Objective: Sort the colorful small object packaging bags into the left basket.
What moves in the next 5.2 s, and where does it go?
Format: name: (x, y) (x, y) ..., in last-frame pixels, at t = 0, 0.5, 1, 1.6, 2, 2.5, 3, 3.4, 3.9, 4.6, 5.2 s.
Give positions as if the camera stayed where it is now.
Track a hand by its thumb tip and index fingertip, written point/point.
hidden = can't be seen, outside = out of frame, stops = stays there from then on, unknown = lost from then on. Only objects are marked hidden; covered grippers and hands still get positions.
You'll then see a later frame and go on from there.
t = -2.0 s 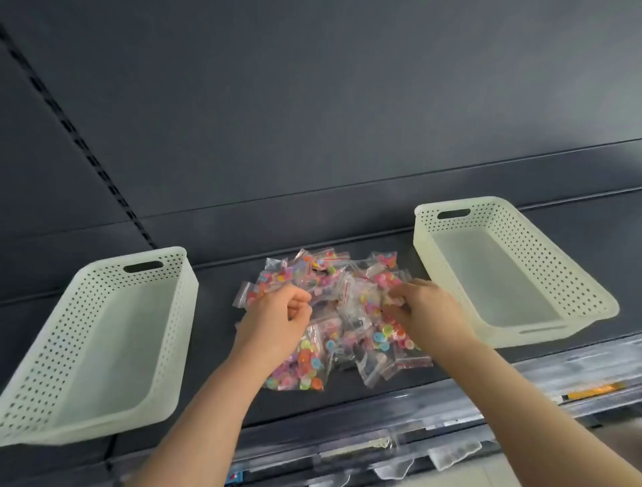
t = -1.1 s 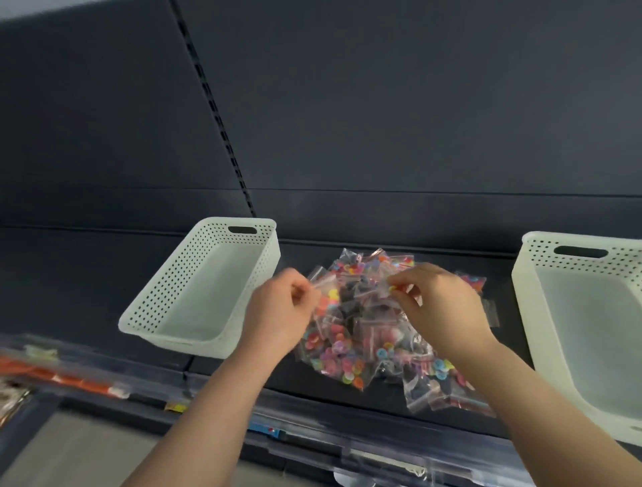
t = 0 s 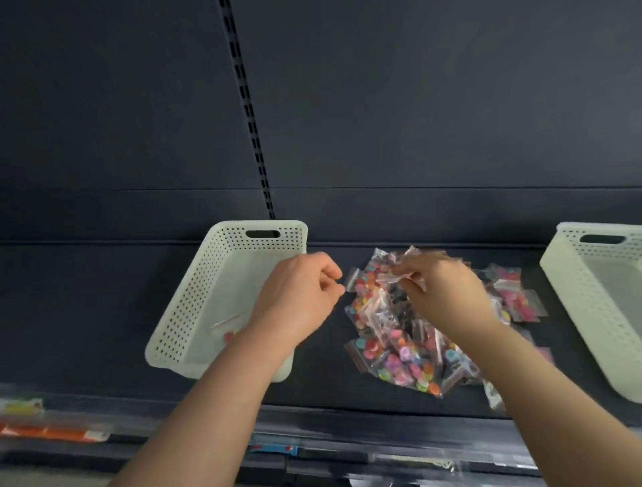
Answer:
bag of colorful buttons: (284, 289) (276, 305) (276, 305) (276, 305) hidden hidden hidden hidden hidden hidden hidden
bag of colorful buttons: hidden (372, 347) (374, 345) (379, 342) (264, 315) (255, 330) (246, 345) (246, 345) hidden hidden hidden
bag of pink and red buttons: hidden hidden (417, 307) (407, 305) (343, 287) (278, 307) (278, 307) (278, 307) hidden hidden hidden
bag of pink buttons: hidden (394, 368) (394, 368) (394, 368) (394, 368) (393, 365) (392, 362) (380, 330) (260, 307) (247, 315) (236, 322)
bag of colorful buttons: hidden (425, 378) (425, 378) (425, 378) (425, 378) (425, 378) (425, 378) (412, 369) (353, 318) (307, 316) (269, 314)
left hand: (338, 281)/(339, 274) (359, 331)/(357, 317) (374, 345)/(357, 336) (380, 346)/(366, 340) (246, 307)/(255, 308) (256, 301)/(262, 291) (411, 376)/(390, 342) (380, 330)/(376, 323) (245, 302)/(247, 291) (272, 287)/(275, 278) (369, 312)/(366, 303)
right hand: (406, 280)/(393, 273) (416, 332)/(410, 308) (425, 317)/(418, 309) (414, 307)/(407, 298) (353, 291)/(345, 286) (322, 286)/(301, 280) (439, 342)/(437, 339) (418, 375)/(418, 362) (361, 318)/(353, 317) (338, 288)/(327, 285) (450, 313)/(433, 307)

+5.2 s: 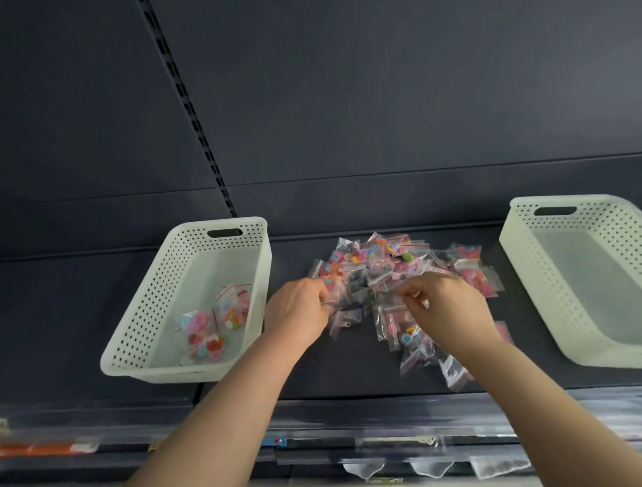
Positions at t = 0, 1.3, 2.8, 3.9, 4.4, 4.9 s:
bag of dark metal pieces: (345, 320) (585, 252) (605, 290) stops
bag of dark metal pieces: hidden (640, 285) outside stops
bag of colorful buttons: hidden hidden (464, 280) (205, 326) stops
bag of red and green buttons: (498, 343) (498, 343) (490, 337) (228, 307) (235, 307) (235, 307)
left hand: (332, 302)/(329, 294) (560, 243)/(571, 241) (472, 277)/(467, 279) (176, 311)/(190, 300) (358, 287)/(365, 283) (393, 291)/(396, 292)
right hand: (408, 296)/(391, 291) outside (497, 341)/(498, 337) (232, 285)/(224, 280) (431, 288)/(418, 282) (480, 318)/(474, 317)

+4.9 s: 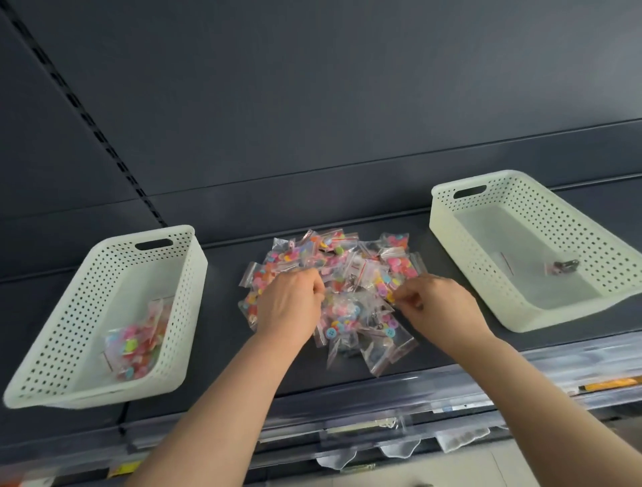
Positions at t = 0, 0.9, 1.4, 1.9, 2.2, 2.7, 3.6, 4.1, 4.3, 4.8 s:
bag of colorful buttons: hidden (382, 277) (212, 280) (119, 350) hidden hidden hidden hidden hidden hidden
bag of colorful buttons: hidden (411, 299) (304, 287) (138, 301) (155, 319) (155, 319) hidden hidden hidden hidden
bag of dark metal pieces: hidden hidden hidden hidden hidden hidden (360, 269) (509, 256) (508, 267) (508, 267)
bag of dark metal pieces: hidden hidden hidden hidden hidden hidden (404, 263) (562, 284) (553, 290) (553, 290)
left hand: (319, 286)/(322, 287) (372, 260)/(377, 266) (186, 268)/(194, 262) (73, 343)/(97, 330) (112, 306)/(123, 294) (335, 313)/(330, 300) (355, 265)/(363, 258) (510, 237)/(522, 235) (500, 234)/(510, 229) (346, 298)/(346, 288)
right hand: (400, 302)/(395, 303) (427, 293)/(425, 297) (319, 282)/(315, 286) (154, 286)/(147, 291) (180, 282)/(171, 280) (381, 292)/(372, 287) (422, 265)/(420, 265) (581, 259)/(559, 251) (572, 248)/(551, 244) (402, 277)/(393, 277)

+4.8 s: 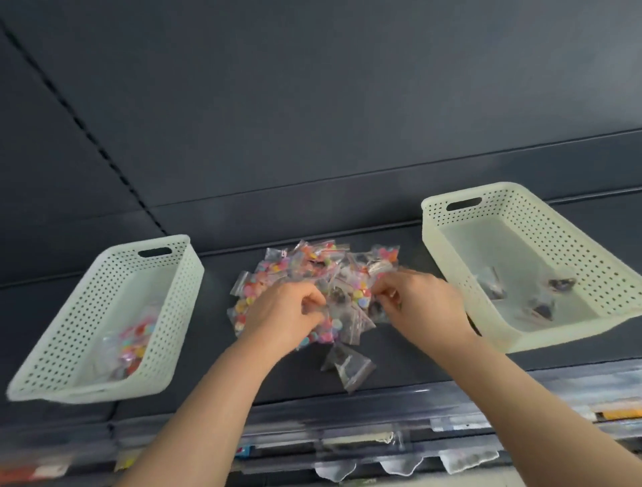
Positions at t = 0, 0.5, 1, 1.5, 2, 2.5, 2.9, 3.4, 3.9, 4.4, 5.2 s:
bag of colorful buttons: hidden (294, 343) (299, 346) (253, 295) (98, 348) hidden hidden hidden hidden hidden hidden
bag of colorful buttons: hidden (323, 327) (322, 325) (303, 298) (150, 298) hidden hidden hidden hidden hidden hidden
bag of dark metal pieces: hidden hidden hidden hidden hidden hidden hidden (310, 287) (452, 264) (469, 274) (496, 289)
bag of dark metal pieces: (350, 365) (350, 365) (350, 365) (350, 365) (350, 365) (350, 365) (350, 365) (349, 347) (503, 281) (511, 289) (526, 305)
left hand: (325, 311)/(325, 301) (278, 315)/(282, 300) (295, 327)/(290, 316) (245, 294)/(244, 295) (60, 331)/(80, 320) (177, 291)/(187, 282) (288, 304)/(278, 298) (297, 279)/(300, 284) (435, 256)/(440, 261) (432, 256)/(438, 254) (346, 294)/(356, 271)
right hand: (381, 292)/(373, 291) (333, 329)/(337, 312) (322, 319)/(335, 317) (307, 295)/(308, 298) (158, 286)/(152, 294) (252, 285)/(244, 283) (340, 302)/(332, 300) (350, 354)/(346, 346) (528, 268)/(514, 265) (491, 254)/(478, 244) (357, 306)/(361, 306)

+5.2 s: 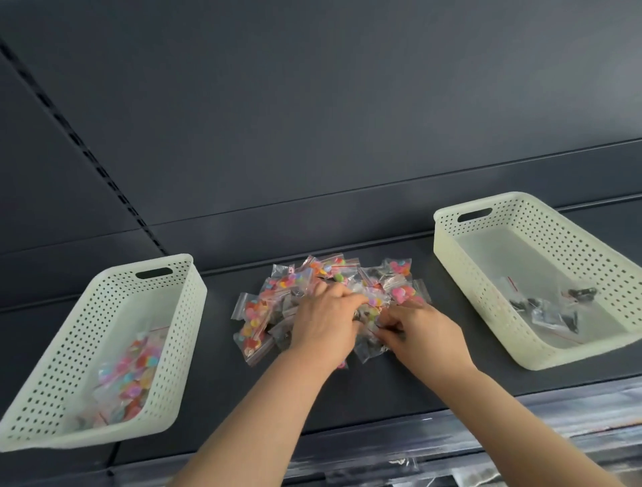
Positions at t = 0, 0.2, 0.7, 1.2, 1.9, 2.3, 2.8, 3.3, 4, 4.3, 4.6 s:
bag of dark metal pieces: hidden hidden (344, 307) (440, 273) (493, 282) (523, 287) (523, 287) hidden hidden hidden hidden
bag of dark metal pieces: (371, 341) (374, 342) (373, 335) (527, 273) hidden hidden hidden hidden hidden hidden hidden
bag of colorful buttons: hidden hidden (373, 310) (373, 310) (373, 310) (373, 310) (322, 309) (151, 320) hidden hidden hidden
bag of colorful buttons: hidden hidden hidden hidden hidden hidden (370, 318) (231, 314) hidden hidden hidden
left hand: (364, 312)/(371, 288) (354, 295)/(357, 291) (344, 301)/(346, 301) (423, 263)/(434, 267) (404, 261)/(430, 260) (374, 328)/(370, 316) (316, 307)/(313, 315) (128, 319)/(136, 321) (140, 325)/(151, 315) (246, 326)/(244, 317) (258, 340)/(237, 321)
right hand: (376, 325)/(379, 324) (380, 328)/(380, 325) (377, 332)/(378, 334) (537, 265)/(526, 263) (517, 277)/(494, 270) (416, 312)/(401, 311) (371, 311)/(376, 310) (238, 308)/(233, 304) (222, 311)/(213, 308) (321, 313)/(311, 311) (308, 353)/(320, 347)

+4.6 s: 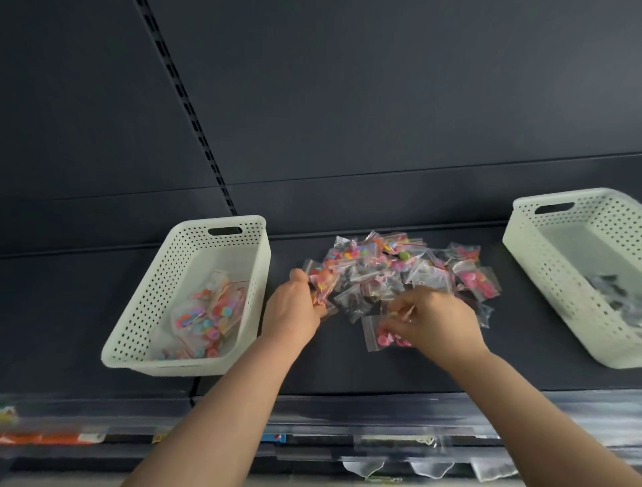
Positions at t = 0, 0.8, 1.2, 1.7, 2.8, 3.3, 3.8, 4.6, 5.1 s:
bag of orange and red buttons: (321, 296) (194, 291) hidden hidden hidden hidden hidden hidden hidden
bag of pink and red buttons: (386, 334) (303, 291) (211, 292) hidden hidden hidden hidden hidden hidden
bag of dark metal pieces: hidden hidden hidden (350, 302) (341, 285) (382, 269) (566, 254) hidden hidden
bag of dark metal pieces: hidden hidden hidden hidden (388, 291) (419, 280) (624, 282) hidden hidden
bag of pink buttons: (478, 283) (478, 283) (478, 283) (478, 283) (478, 283) (478, 283) (478, 283) (478, 283) (463, 272)
left hand: (326, 305)/(307, 284) (182, 293)/(189, 273) (165, 303)/(175, 287) (318, 278)/(329, 273) (332, 277)/(340, 267) (371, 263)/(380, 255) (549, 246)/(564, 240) (422, 286)/(425, 282) (426, 320)/(420, 308)
right hand: (381, 322)/(393, 317) (306, 284)/(298, 291) (218, 276)/(209, 270) (385, 270)/(373, 265) (382, 294)/(396, 280) (427, 276)/(424, 277) outside/(637, 270) (503, 285)/(486, 279) (471, 274)/(467, 268)

